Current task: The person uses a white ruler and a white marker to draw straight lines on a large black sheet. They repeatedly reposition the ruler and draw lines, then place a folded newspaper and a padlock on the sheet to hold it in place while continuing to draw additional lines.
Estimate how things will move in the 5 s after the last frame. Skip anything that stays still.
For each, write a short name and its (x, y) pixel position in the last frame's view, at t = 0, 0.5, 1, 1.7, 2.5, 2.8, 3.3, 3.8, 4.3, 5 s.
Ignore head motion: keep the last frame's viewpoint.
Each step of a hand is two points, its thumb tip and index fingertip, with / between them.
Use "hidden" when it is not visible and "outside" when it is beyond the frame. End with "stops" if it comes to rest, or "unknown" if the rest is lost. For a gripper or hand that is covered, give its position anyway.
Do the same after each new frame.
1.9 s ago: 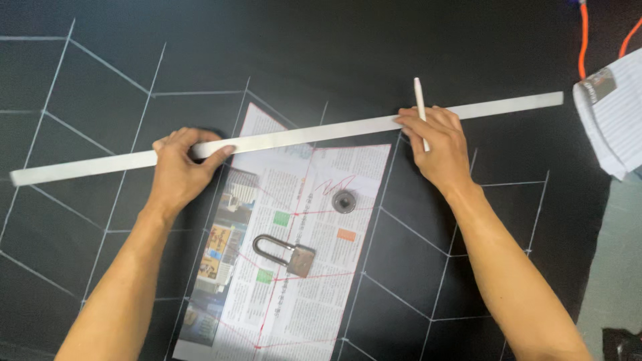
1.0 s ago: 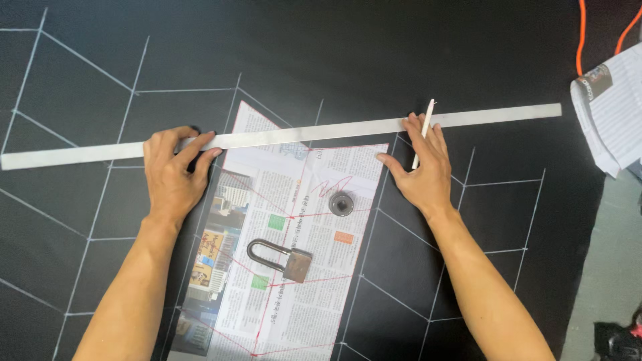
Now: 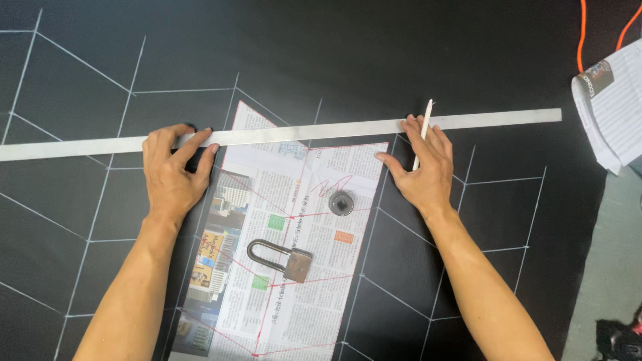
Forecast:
long white ruler: (279, 134) (289, 136) (296, 140) (295, 144) stops
white marker: (423, 133) (427, 132) (434, 136) (434, 136) (374, 163) (346, 163) (339, 164) (426, 153) (426, 155) (342, 160)
left hand: (215, 149)/(208, 131) (220, 154)/(213, 136) (227, 161)/(219, 144) (308, 150)/(344, 134) (303, 146)/(348, 140) (304, 144)/(349, 139) (305, 136)/(349, 139) (302, 138)/(349, 139) (303, 130)/(350, 140) (306, 144)/(350, 139)
right hand: (378, 157)/(403, 123) (384, 157)/(407, 122) (388, 163)/(411, 126) (387, 166)/(411, 124) (368, 160)/(360, 152) (338, 168)/(332, 154) (332, 169)/(326, 156) (420, 152)/(417, 145) (412, 153)/(409, 148) (333, 165)/(328, 154)

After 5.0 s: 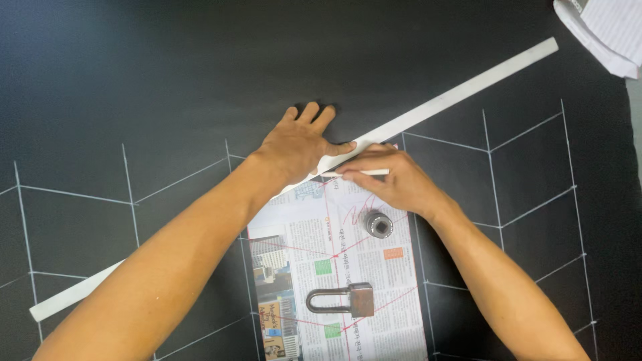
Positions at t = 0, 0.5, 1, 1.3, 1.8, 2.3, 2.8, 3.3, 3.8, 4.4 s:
long white ruler: (303, 174) (303, 171) (303, 171) (303, 168) (315, 185) (403, 106) outside (620, 262) stops
white marker: (355, 173) (442, 130) (439, 130) (449, 99) (411, 112) (637, 187) outside (641, 326) (335, 228) (317, 266)
long-shackle padlock: (343, 300) (343, 300) (343, 300) (343, 300) (343, 300) (343, 300) (343, 300) (343, 300) (343, 300) (288, 330)
left hand: (313, 168)/(355, 149) (311, 166)/(355, 145) (312, 162)/(356, 147) (306, 148)/(356, 143) (315, 274)/(324, 244) (267, 310)/(269, 286) (306, 344)/(292, 317) outside outside outside
right hand: (348, 182)/(340, 172) (433, 132)/(428, 125) (429, 131)/(423, 126) (425, 124)/(417, 105) (403, 148)/(405, 137) (570, 220)/(578, 217) (640, 331)/outside (589, 348)/(586, 331) (346, 263)/(331, 254) (310, 312)/(317, 283)

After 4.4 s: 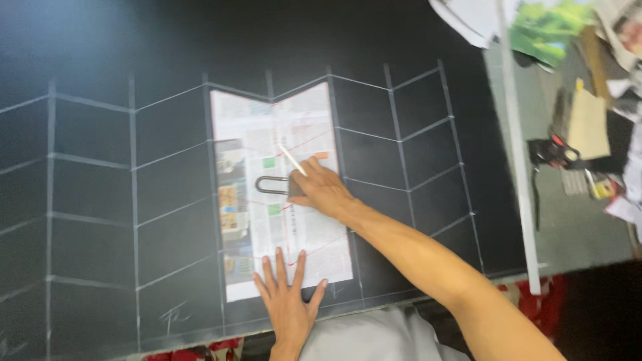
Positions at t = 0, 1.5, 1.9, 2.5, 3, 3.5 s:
long white ruler: (515, 125) (515, 125) (515, 125) (547, 31) (535, 63) (535, 63)
white marker: (294, 162) (563, 225) (517, 187) (519, 122) (527, 122) (457, 151)
long-shackle padlock: (283, 186) (523, 214) (546, 214) hidden hidden hidden
notched newspaper template with red lines: (281, 196) (294, 142) (294, 120) stops
folded newspaper piece: (466, 15) (466, 15) (466, 15) outside outside (246, 109)
left hand: (325, 282)/(303, 252) (346, 162)/(332, 141) (482, 28)/outside outside (366, 8)/outside (235, 180)/(238, 180)
right hand: (289, 201)/(294, 177) (524, 235)/(538, 227) (494, 196)/(498, 185) (500, 150)/(508, 117) (505, 144)/(510, 118) (440, 170)/(437, 155)

